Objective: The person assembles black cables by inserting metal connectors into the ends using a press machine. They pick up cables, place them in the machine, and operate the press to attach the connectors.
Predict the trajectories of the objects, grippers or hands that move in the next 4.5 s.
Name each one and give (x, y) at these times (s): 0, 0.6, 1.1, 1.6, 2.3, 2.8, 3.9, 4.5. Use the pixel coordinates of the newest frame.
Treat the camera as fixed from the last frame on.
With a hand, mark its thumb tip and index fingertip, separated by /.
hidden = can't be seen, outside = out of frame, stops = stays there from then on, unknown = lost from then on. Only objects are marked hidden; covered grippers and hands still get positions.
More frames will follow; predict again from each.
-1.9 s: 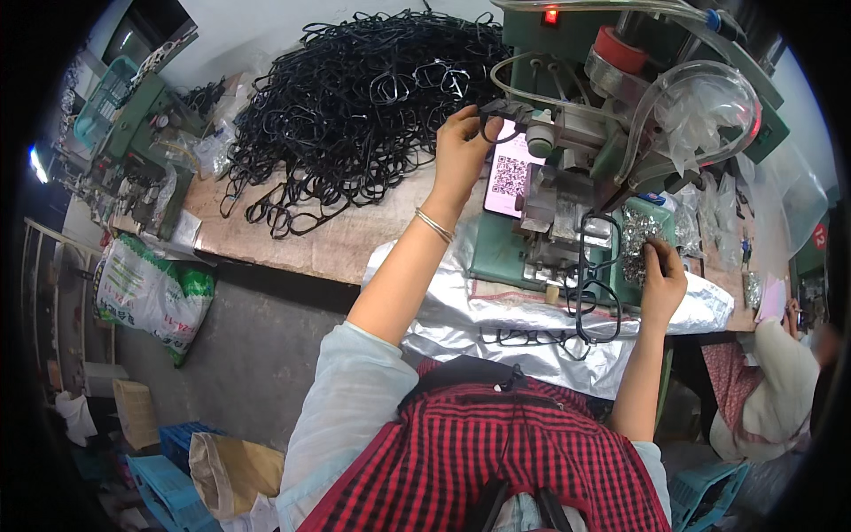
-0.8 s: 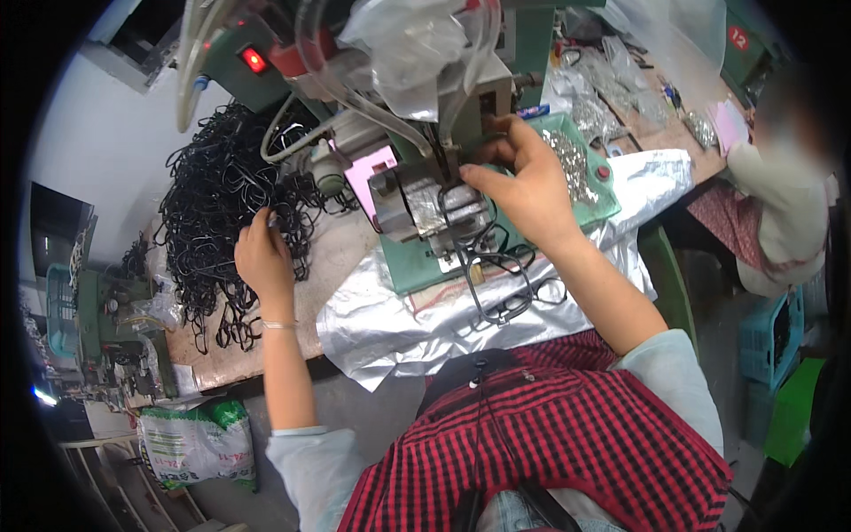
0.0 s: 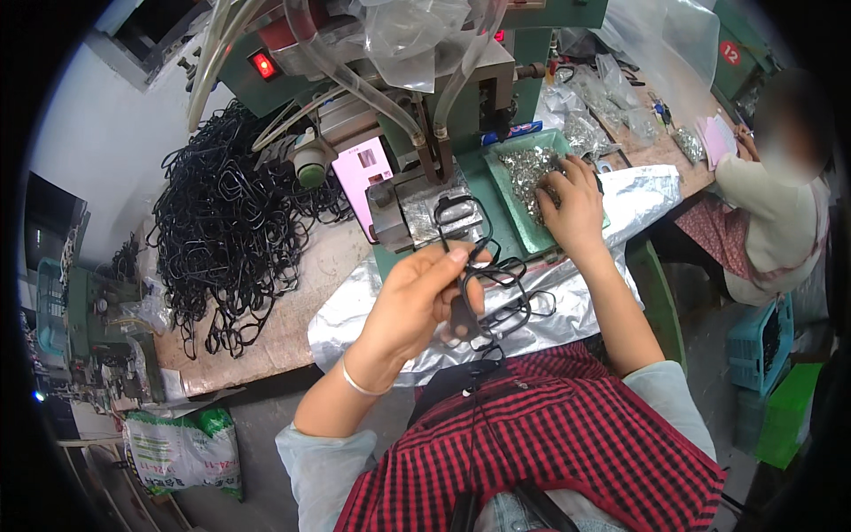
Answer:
black eyeglass frame: (468, 266) (484, 256) (484, 256) (484, 256) hidden hidden hidden hidden
black eyeglass frame: hidden hidden hidden hidden (287, 211) (469, 267) (474, 262) (474, 262)
left hand: (456, 245)/(484, 257) (427, 265)/(446, 268) (339, 158)/(334, 158) (247, 205)/(247, 188) (286, 233)/(264, 212) (454, 286)/(455, 289) (353, 164)/(315, 154) (273, 241)/(264, 248)
right hand: (546, 194)/(547, 179) (585, 175)/(582, 168) (542, 165)/(541, 154) (602, 221)/(602, 211) (453, 189)/(462, 138) (543, 195)/(545, 177) (532, 174)/(530, 162) (520, 206)/(515, 188)

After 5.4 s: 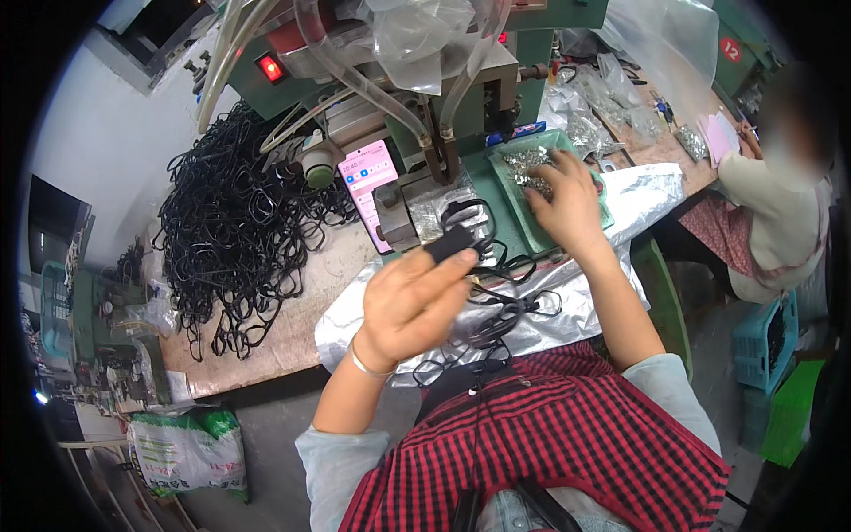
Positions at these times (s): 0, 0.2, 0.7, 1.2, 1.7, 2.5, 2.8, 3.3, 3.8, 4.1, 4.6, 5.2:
black eyeglass frame: hidden hidden hidden hidden hidden (285, 241) (292, 165) (471, 267) (481, 258) stops
left hand: (455, 287)/(460, 284) (466, 280)/(467, 277) (357, 213)/(325, 204) (347, 194)/(335, 189) (255, 199)/(260, 182) (285, 259)/(263, 250) (302, 188)/(284, 189) (456, 286)/(455, 288) (477, 272)/(474, 277) (398, 272)/(347, 249) (394, 239)/(373, 224) (293, 259)/(280, 249)
right hand: (536, 190)/(537, 171) (542, 191)/(546, 179) (559, 185)/(559, 176) (538, 190)/(536, 180) (530, 202)/(523, 190) (455, 194)/(465, 148) (449, 195)/(460, 146) (571, 228)/(581, 211) (558, 183)/(558, 177) (564, 188)/(562, 181) (554, 193)/(552, 183) (541, 210)/(532, 198)

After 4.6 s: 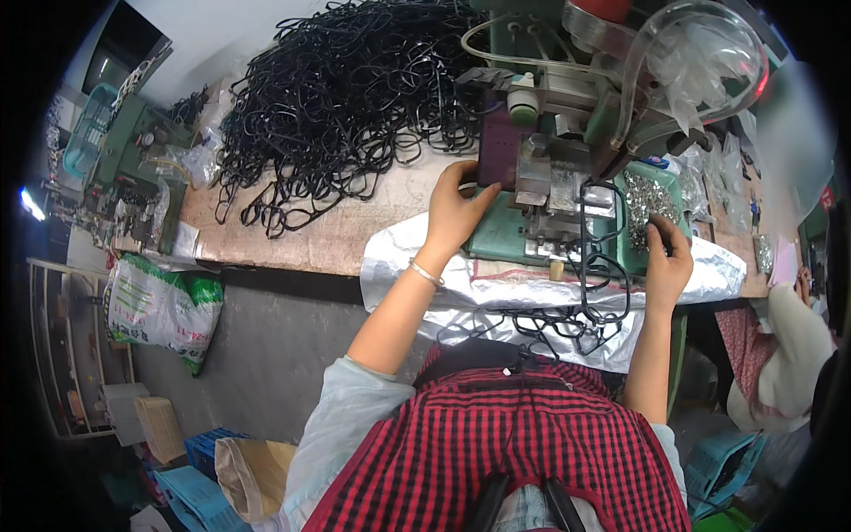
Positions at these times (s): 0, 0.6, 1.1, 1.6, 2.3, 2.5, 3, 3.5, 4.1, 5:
black eyeglass frame: hidden hidden (533, 86) (603, 247) (601, 253) (601, 253) (601, 253) (601, 253) hidden hidden
black eyeglass frame: hidden hidden hidden hidden hidden hidden hidden (418, 152) (603, 249) (599, 252)
left hand: (492, 192)/(477, 168) (375, 163)/(367, 147) (492, 134)/(492, 107) (573, 263)/(573, 261) (485, 195)/(468, 168) (494, 184)/(480, 162) (384, 144)/(398, 134) (410, 151)/(404, 144) (567, 257)/(582, 257) (504, 188)/(466, 138)
right hand: (653, 229)/(655, 219) (651, 238)/(648, 223) (597, 180)/(618, 144) (643, 221)/(651, 209) (661, 218)/(662, 211) (656, 212)/(657, 205) (654, 234)/(660, 226) (605, 181)/(624, 147) (630, 208)/(635, 188) (671, 202)/(672, 190)

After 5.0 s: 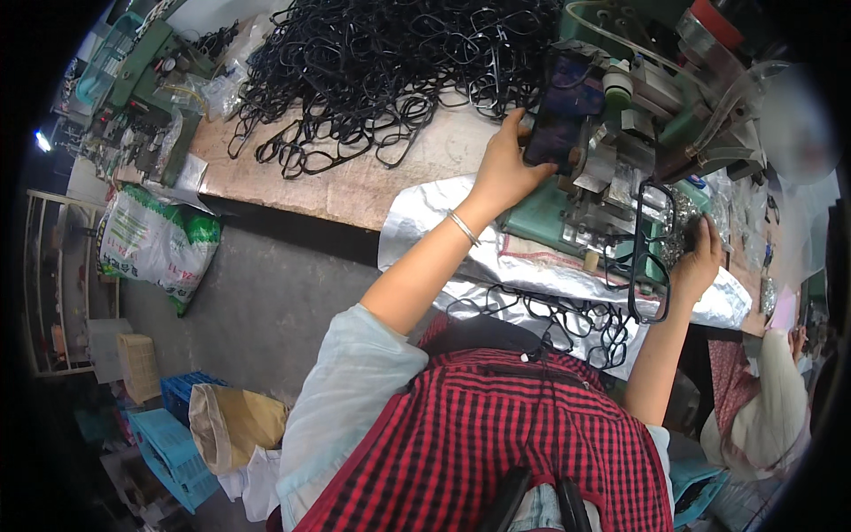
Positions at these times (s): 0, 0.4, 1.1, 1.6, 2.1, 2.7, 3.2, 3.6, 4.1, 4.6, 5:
black eyeglass frame: hidden hidden (493, 105) (678, 249) (646, 246) (645, 251) (645, 251) (645, 251) hidden hidden hidden
black eyeglass frame: hidden hidden hidden hidden hidden hidden (436, 113) (472, 130) (639, 194) (650, 246) (647, 253)
left hand: (548, 168)/(518, 110) (537, 159)/(503, 103) (473, 108)/(466, 97) (629, 249)/(654, 249) (616, 261)/(631, 261) (475, 52)/(472, 48) (440, 94)/(435, 92) (455, 120)/(449, 119) (582, 171)/(587, 154) (620, 260)/(632, 257) (450, 336)/(420, 345)
right hand: (701, 222)/(704, 211) (693, 241)/(695, 233) (657, 189)/(682, 159) (677, 223)/(683, 206) (671, 218)/(680, 210) (682, 220)/(686, 214) (692, 273)/(693, 262) (658, 189)/(682, 161) (662, 215)/(680, 168) (678, 233)/(686, 233) (696, 238)/(698, 235)

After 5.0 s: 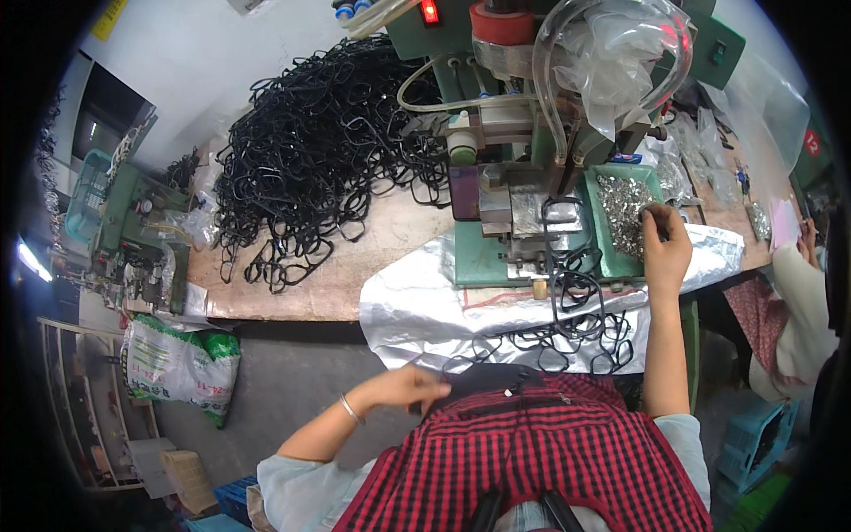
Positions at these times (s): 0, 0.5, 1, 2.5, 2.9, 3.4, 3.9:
black eyeglass frame: hidden hidden hidden hidden hidden (376, 226) (403, 188)
left hand: (448, 391)/(426, 405) (445, 390)/(431, 413) (371, 170)/(377, 160) (404, 202)/(383, 184) (394, 164)/(381, 160) (368, 211)/(362, 209) (383, 206)/(368, 189)
right hand: (648, 214)/(650, 209) (643, 227)/(642, 217) (564, 192)/(577, 152) (610, 222)/(613, 211) (609, 219)/(612, 211) (638, 244)/(638, 232) (566, 194)/(584, 145)

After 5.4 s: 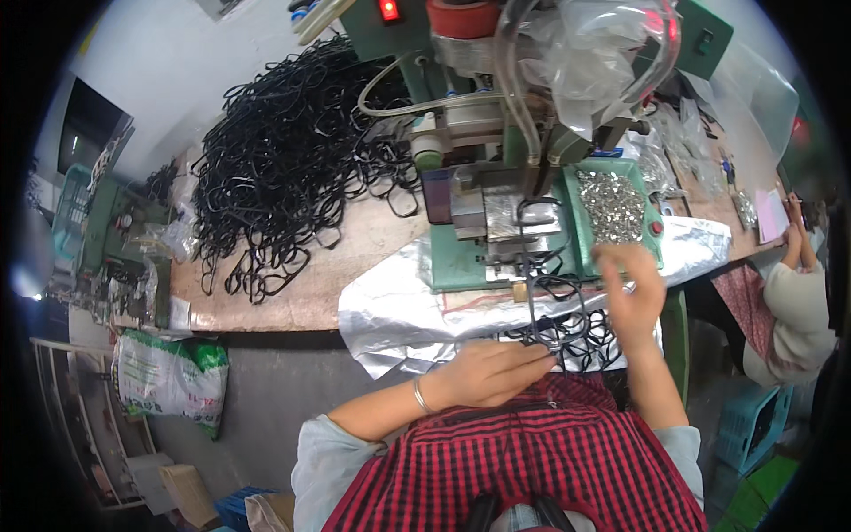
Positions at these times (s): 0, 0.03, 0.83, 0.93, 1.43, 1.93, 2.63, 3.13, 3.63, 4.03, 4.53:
black eyeglass frame: hidden hidden (352, 197) (349, 194) (378, 135) (545, 256) (541, 268) (541, 268) (541, 268) hidden hidden
black eyeglass frame: hidden hidden hidden hidden hidden hidden hidden (372, 209) (360, 217) (369, 147) (538, 262)
left hand: (520, 360)/(532, 321) (503, 353)/(516, 320) (357, 188)/(358, 180) (343, 182)/(351, 182) (378, 154)/(392, 133) (532, 286)/(571, 273) (404, 271)/(402, 254) (374, 225)/(375, 218) (358, 204)/(352, 205) (353, 179)/(339, 158) (525, 280)/(534, 283)
right hand: (586, 268)/(585, 258) (601, 252)/(600, 242) (626, 243)/(623, 231) (585, 211)/(583, 193) (533, 194)/(544, 151) (611, 215)/(617, 203) (614, 211)/(612, 197) (619, 221)/(618, 211) (570, 197)/(569, 180) (531, 193)/(547, 150) (597, 210)/(604, 193)

